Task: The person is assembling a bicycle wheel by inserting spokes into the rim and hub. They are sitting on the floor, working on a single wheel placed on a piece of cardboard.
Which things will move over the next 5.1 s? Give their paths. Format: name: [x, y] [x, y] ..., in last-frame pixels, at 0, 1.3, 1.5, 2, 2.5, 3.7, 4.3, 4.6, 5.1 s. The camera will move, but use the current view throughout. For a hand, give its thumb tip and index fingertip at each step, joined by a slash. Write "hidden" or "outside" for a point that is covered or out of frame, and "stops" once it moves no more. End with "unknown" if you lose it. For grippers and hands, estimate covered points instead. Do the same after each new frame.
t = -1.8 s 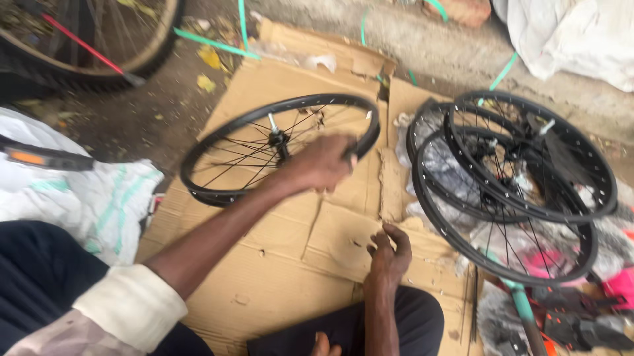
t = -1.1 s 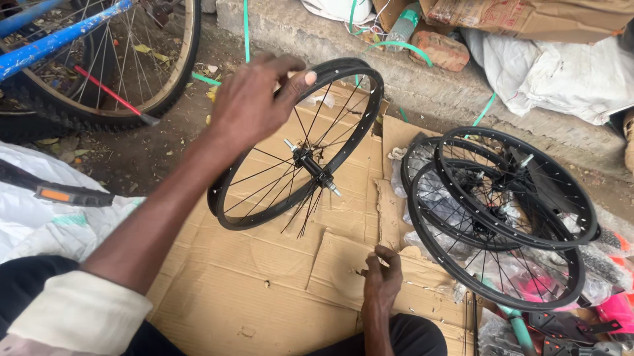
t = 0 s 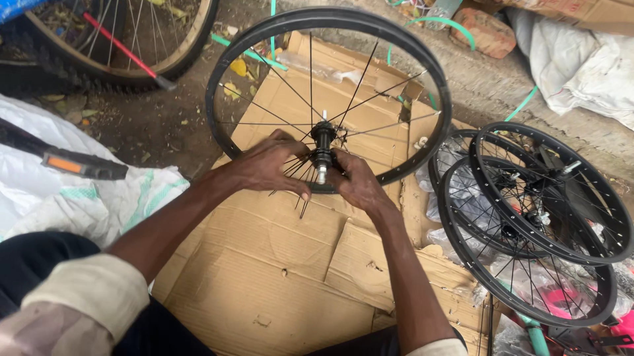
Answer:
black spoked bicycle wheel: [326, 109] [307, 174] [300, 175] [298, 169] [318, 164] [316, 164] [315, 164] [317, 168] [331, 167]
left hand: [309, 202]/[306, 158] [295, 145]/[308, 133] [284, 151]/[301, 114] [313, 173]/[296, 163] [327, 174]/[319, 185] [324, 150]/[325, 174] [351, 196]/[326, 199] [351, 193]/[334, 196] [365, 192]/[359, 199]
right hand: [327, 173]/[326, 171] [314, 174]/[311, 170] [309, 187]/[308, 180] [307, 197]/[311, 193] [326, 196]/[325, 192] [357, 193]/[359, 182] [370, 228]/[380, 223] [385, 217]/[398, 213] [447, 261]/[449, 255]

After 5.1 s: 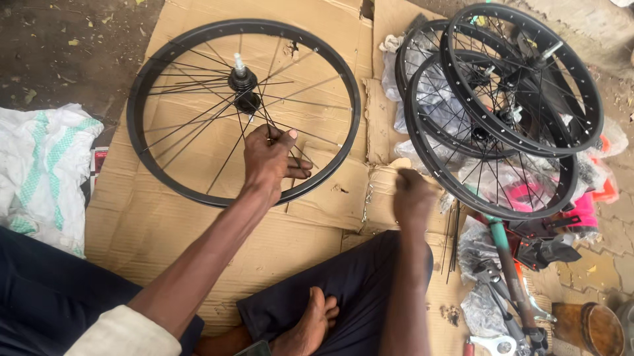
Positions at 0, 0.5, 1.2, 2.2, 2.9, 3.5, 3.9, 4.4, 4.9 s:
black spoked bicycle wheel: [245, 110] [254, 101] [286, 116] [288, 129] [237, 118] [237, 131] [270, 153] [269, 126] [255, 124]
left hand: [293, 130]/[289, 139] [317, 111]/[313, 125] [344, 125]/[337, 136] [345, 132]/[341, 146] [296, 131]/[294, 139] [287, 137]/[289, 150] [319, 158]/[315, 165] [327, 131]/[322, 139] [318, 129]/[312, 136]
right hand: [399, 176]/[400, 169] [424, 230]/[440, 219] [446, 203]/[447, 196] [466, 220]/[460, 229] [419, 222]/[431, 210] [363, 221]/[380, 179] [375, 222]/[372, 207] [394, 205]/[392, 199] [403, 231]/[398, 201]

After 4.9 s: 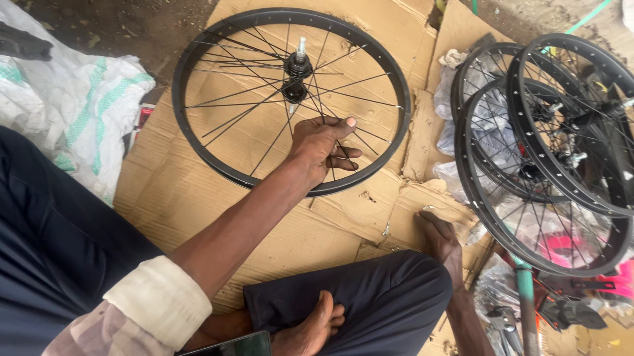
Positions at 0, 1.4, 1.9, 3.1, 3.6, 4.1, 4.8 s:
black spoked bicycle wheel: [292, 100] [256, 49] [253, 53] [247, 52] [251, 57] [256, 67] [261, 71]
handful of small silver spoke nipples: hidden [396, 164] [394, 167] [387, 164] hidden hidden [369, 169]
left hand: [355, 120]/[346, 127] [316, 68]/[315, 81] [310, 69]/[310, 82] [304, 69]/[305, 85] [311, 78]/[310, 91] [324, 112]/[322, 111] [341, 130]/[342, 134]
right hand: [417, 249]/[420, 217] [352, 116]/[356, 112] [337, 116]/[341, 113] [331, 116]/[337, 114] [338, 122]/[341, 118] [344, 140]/[345, 135] [352, 147]/[357, 142]

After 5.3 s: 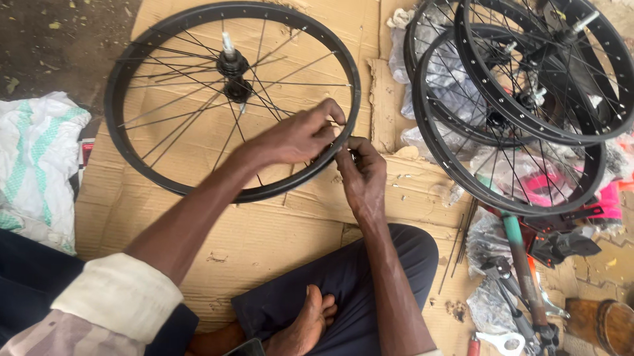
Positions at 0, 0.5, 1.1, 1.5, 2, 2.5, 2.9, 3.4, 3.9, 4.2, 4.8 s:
black spoked bicycle wheel: [234, 99] [232, 101] [232, 106] [236, 97] [227, 91] [223, 89] [225, 90] [223, 89] [222, 89] [224, 91] [217, 94]
handful of small silver spoke nipples: [355, 157] [351, 156] [362, 161] [373, 169] hidden hidden hidden hidden hidden hidden hidden
left hand: [333, 136]/[340, 126] [331, 136]/[339, 119] [308, 192]/[315, 169] [343, 125]/[347, 120] [320, 120]/[328, 113] [323, 119]/[325, 111] [336, 132]/[334, 107] [329, 118]/[339, 95] [330, 118]/[340, 94] [336, 127]/[346, 93] [263, 90]/[265, 68]
right hand: [339, 148]/[336, 146] [345, 159]/[345, 145] [369, 146]/[364, 140] [375, 143]/[371, 148] [350, 135]/[351, 128] [335, 136]/[343, 132] [336, 135]/[340, 130] [335, 135]/[340, 130] [336, 134]/[338, 132] [337, 136]/[339, 135] [341, 136]/[335, 139]

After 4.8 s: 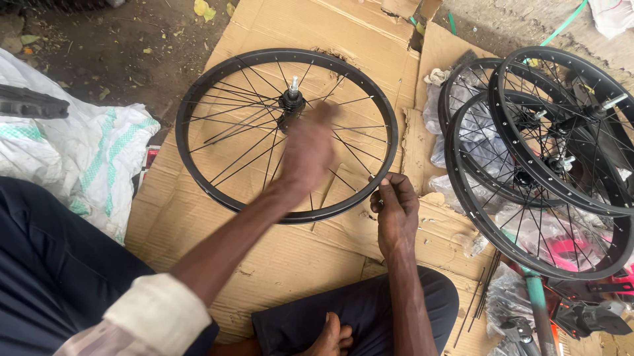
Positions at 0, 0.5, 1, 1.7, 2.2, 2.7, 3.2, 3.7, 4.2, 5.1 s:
left hand: [325, 134]/[328, 116] [274, 138]/[273, 110] [268, 102]/[272, 97] [256, 99]/[269, 86] [324, 141]/[311, 147] [355, 177]/[347, 170] [368, 184]/[361, 187] [371, 189]/[366, 192] [363, 188]/[359, 191] [364, 186]/[361, 189]
right hand: [384, 179]/[378, 181] [375, 174]/[375, 181] [378, 174]/[379, 181] [376, 171]/[378, 177] [380, 169]/[380, 176] [393, 165]/[391, 158] [409, 173]/[404, 156] [417, 182]/[410, 172] [390, 204]/[398, 197] [369, 200]/[377, 197]

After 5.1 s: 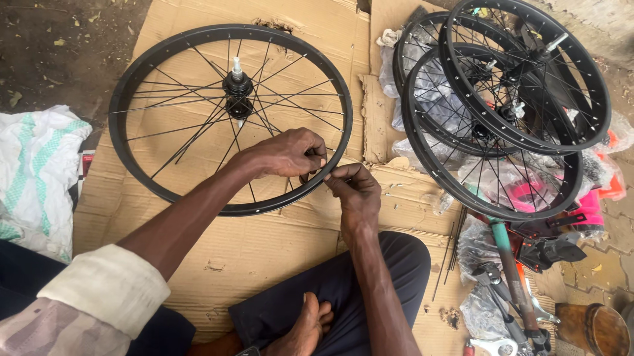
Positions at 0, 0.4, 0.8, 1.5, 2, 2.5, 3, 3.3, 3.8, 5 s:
black spoked bicycle wheel: [232, 117] [232, 111] [233, 110] [225, 113] [229, 109] [232, 110] [232, 110] [234, 112] [235, 109] [231, 98]
left hand: [320, 165]/[318, 169] [321, 164]/[319, 166] [319, 167]/[313, 165] [323, 162]/[327, 144] [316, 158]/[326, 145] [326, 162]/[330, 138] [326, 156]/[330, 136] [330, 158]/[334, 141] [334, 161]/[337, 146] [326, 133]/[328, 131]
right hand: [327, 178]/[333, 175] [326, 171]/[333, 173] [326, 168]/[333, 166] [320, 173]/[324, 168] [324, 171]/[327, 168] [332, 169]/[334, 169] [331, 171]/[333, 167] [351, 163]/[346, 170] [341, 159]/[346, 152] [340, 150]/[344, 144]

